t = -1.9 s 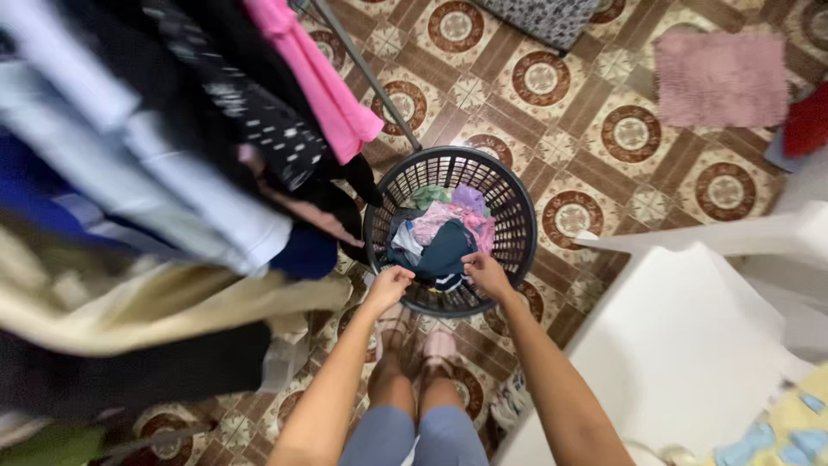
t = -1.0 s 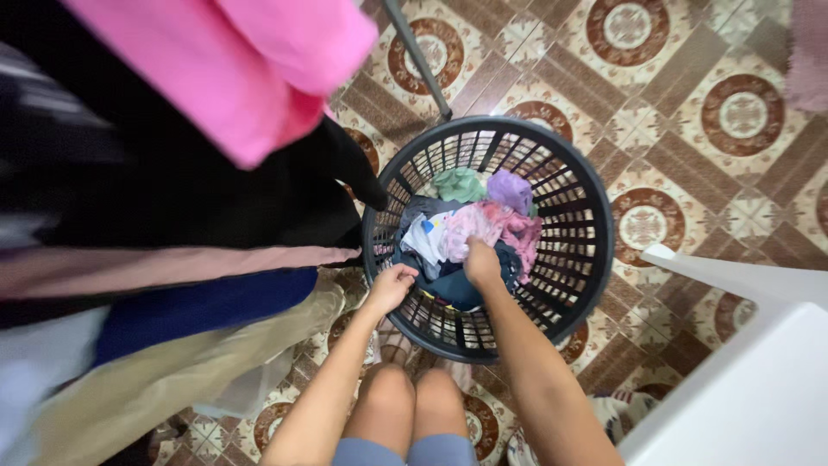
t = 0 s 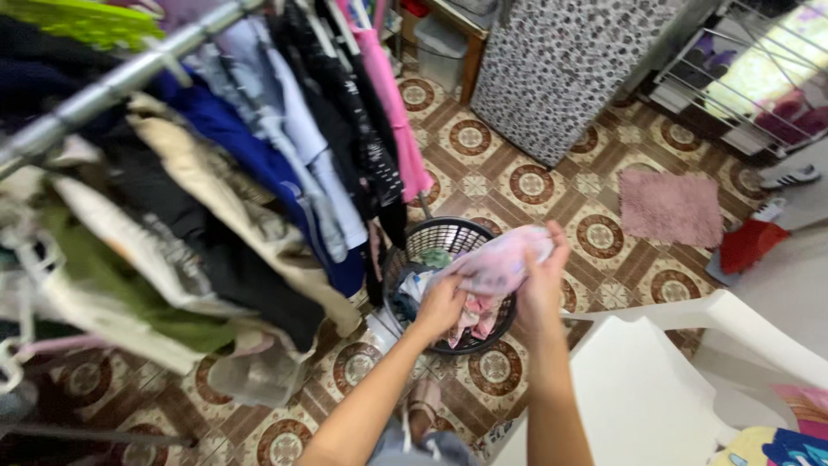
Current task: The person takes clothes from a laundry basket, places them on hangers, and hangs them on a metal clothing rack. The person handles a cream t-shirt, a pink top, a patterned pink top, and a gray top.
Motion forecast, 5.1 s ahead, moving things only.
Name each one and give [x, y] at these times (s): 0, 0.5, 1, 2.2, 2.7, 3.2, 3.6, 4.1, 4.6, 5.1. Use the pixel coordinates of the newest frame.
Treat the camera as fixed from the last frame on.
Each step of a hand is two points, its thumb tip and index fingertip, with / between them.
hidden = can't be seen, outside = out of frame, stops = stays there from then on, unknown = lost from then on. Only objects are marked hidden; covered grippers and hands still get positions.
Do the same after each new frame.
pink patterned top: [495, 265] [465, 266] [409, 275] [462, 274] [515, 261] [459, 308] [425, 312] [465, 288] [476, 285] [464, 297]
left hand: [464, 287]/[464, 282] [422, 248]/[421, 230] [440, 248]/[448, 243] [450, 185]/[459, 178] [463, 268]/[461, 263] [482, 229]/[486, 244] [463, 220]/[472, 233] [470, 246]/[477, 245] [448, 265]/[456, 248] [440, 267]/[437, 241]
right hand: [527, 245]/[541, 226] [546, 241]/[562, 208] [435, 279]/[435, 260] [509, 269]/[512, 277] [598, 226]/[559, 209] [516, 251]/[516, 240] [453, 279]/[470, 267] [499, 250]/[498, 256] [557, 243]/[558, 254] [505, 266]/[489, 271]

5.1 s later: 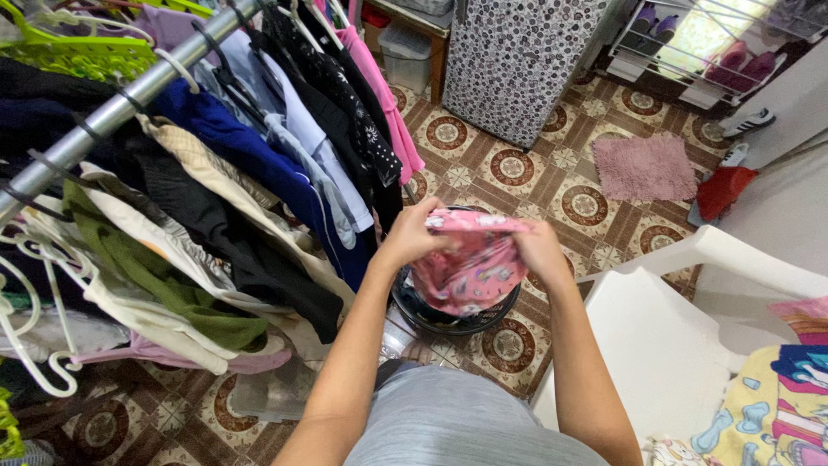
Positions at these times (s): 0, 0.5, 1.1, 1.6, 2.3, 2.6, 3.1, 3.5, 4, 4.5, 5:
pink patterned top: [471, 263] [468, 268] [470, 267] [457, 256] [445, 269] [455, 267] [501, 233] [524, 244] [446, 294] [455, 274] [466, 269]
left hand: [444, 239]/[437, 216] [440, 220]/[445, 223] [442, 239]/[445, 234] [447, 212]/[461, 211] [427, 208]/[424, 219] [409, 194]/[399, 207] [465, 254]/[472, 236] [449, 284]/[433, 284] [457, 235]/[467, 241] [436, 237]/[428, 245] [412, 229]/[406, 232]
right hand: [502, 227]/[489, 235] [493, 251]/[489, 247] [484, 257]/[478, 256] [485, 234]/[495, 215] [511, 235]/[512, 260] [544, 200]/[512, 207] [548, 204]/[513, 181] [593, 184]/[590, 169] [544, 216]/[566, 199] [480, 241]/[471, 242] [517, 195]/[507, 202]

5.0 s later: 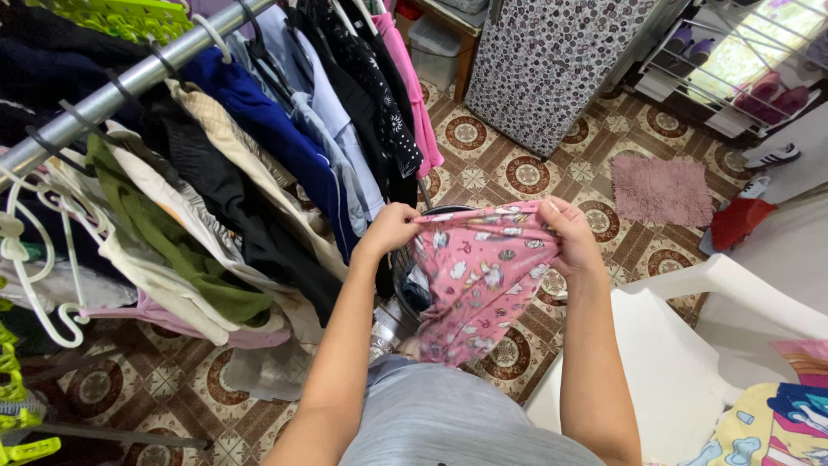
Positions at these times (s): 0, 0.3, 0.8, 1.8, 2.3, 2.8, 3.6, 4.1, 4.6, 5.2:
pink patterned top: [476, 272] [455, 275] [458, 258] [457, 255] [466, 255] [458, 308] [354, 392] outside outside outside
left hand: [426, 225]/[418, 228] [465, 229]/[472, 239] [434, 243]/[428, 232] [454, 212]/[475, 221] [438, 218]/[455, 219] [363, 279]/[358, 288] [351, 339]/[360, 355] [282, 423]/[280, 428] outside outside
right hand: [538, 204]/[526, 210] [480, 247]/[482, 204] [493, 217]/[480, 222] [510, 217]/[497, 235] [545, 211]/[536, 216] [609, 211]/[593, 206] [378, 348]/[382, 340] [413, 402]/[436, 395] [415, 435]/[425, 426] [273, 426]/[284, 408]

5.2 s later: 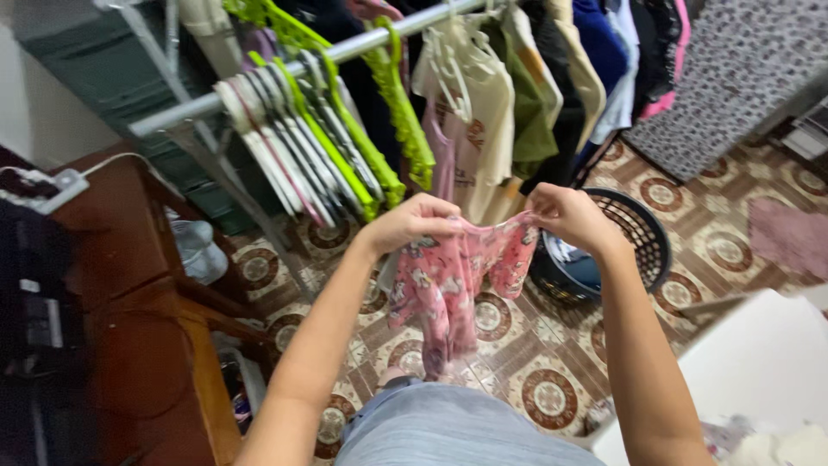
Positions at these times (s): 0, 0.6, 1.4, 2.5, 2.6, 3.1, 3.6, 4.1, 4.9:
pink patterned top: [453, 272] [347, 296] [359, 308] [448, 288] [451, 291] [452, 300] [462, 270] [475, 264] [532, 290]
black plastic hanger: hidden [350, 148] [346, 150] [592, 267] [581, 274] [530, 265] [532, 241] [537, 206] [548, 229]
left hand: [459, 229]/[456, 238] [390, 249]/[395, 256] [382, 258]/[385, 271] [478, 255]/[470, 262] [486, 257]/[475, 264] [513, 264]/[530, 250] [497, 233]/[490, 224] [465, 186]/[463, 182] [507, 214]/[498, 209]
right hand: [526, 218]/[535, 209] [329, 128]/[339, 110] [338, 117]/[341, 102] [644, 285]/[641, 271] [627, 286]/[619, 272] [546, 280]/[546, 274] [509, 255]/[518, 251] [532, 293]/[533, 311] [610, 276]/[607, 274]

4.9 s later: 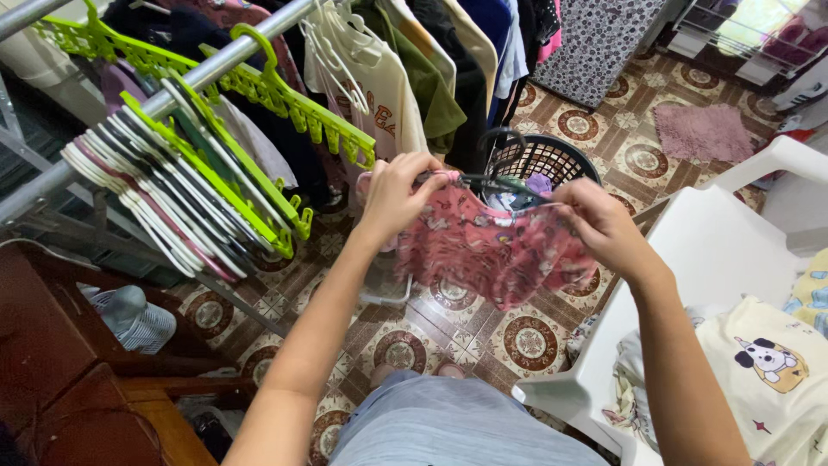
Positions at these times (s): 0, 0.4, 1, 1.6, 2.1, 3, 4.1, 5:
pink patterned top: [492, 246] [512, 244] [521, 239] [432, 213] [337, 170] [285, 165] stops
black plastic hanger: [492, 183] [516, 173] [524, 151] [411, 145] [296, 61] hidden hidden hidden
lime green clip hanger: [278, 98] [278, 98] [292, 105] [267, 117] [231, 129] [233, 134] hidden hidden
left hand: [449, 180]/[440, 177] [451, 169]/[440, 164] [367, 159]/[368, 119] [335, 176]/[331, 157] [303, 197]/[305, 176] [373, 133]/[374, 119] [497, 208]/[500, 208] [476, 226]/[478, 224]
right hand: [558, 210]/[556, 208] [592, 201]/[591, 207] [609, 174]/[603, 179] [472, 166]/[475, 174] [344, 101]/[350, 106] [368, 95]/[375, 97] [548, 207]/[545, 214] [489, 239]/[487, 220]

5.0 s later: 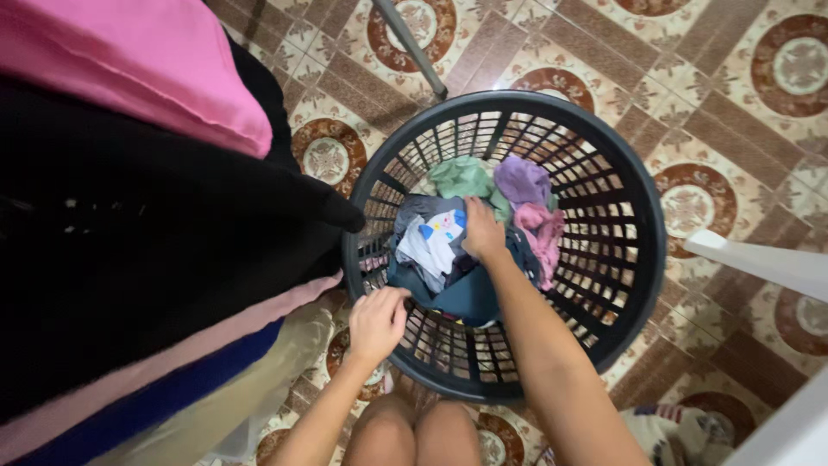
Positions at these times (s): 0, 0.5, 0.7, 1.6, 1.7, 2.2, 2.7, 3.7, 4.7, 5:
gray top: [430, 217] [439, 225] [443, 254] hidden hidden hidden hidden hidden hidden hidden
left hand: [401, 303]/[405, 296] [410, 309]/[417, 296] [412, 329]/[417, 318] [372, 340]/[388, 333] [358, 304]/[373, 298] [448, 345]/[490, 255] unknown
right hand: [468, 240]/[467, 198] [467, 271]/[492, 241] [460, 291]/[482, 273] unknown

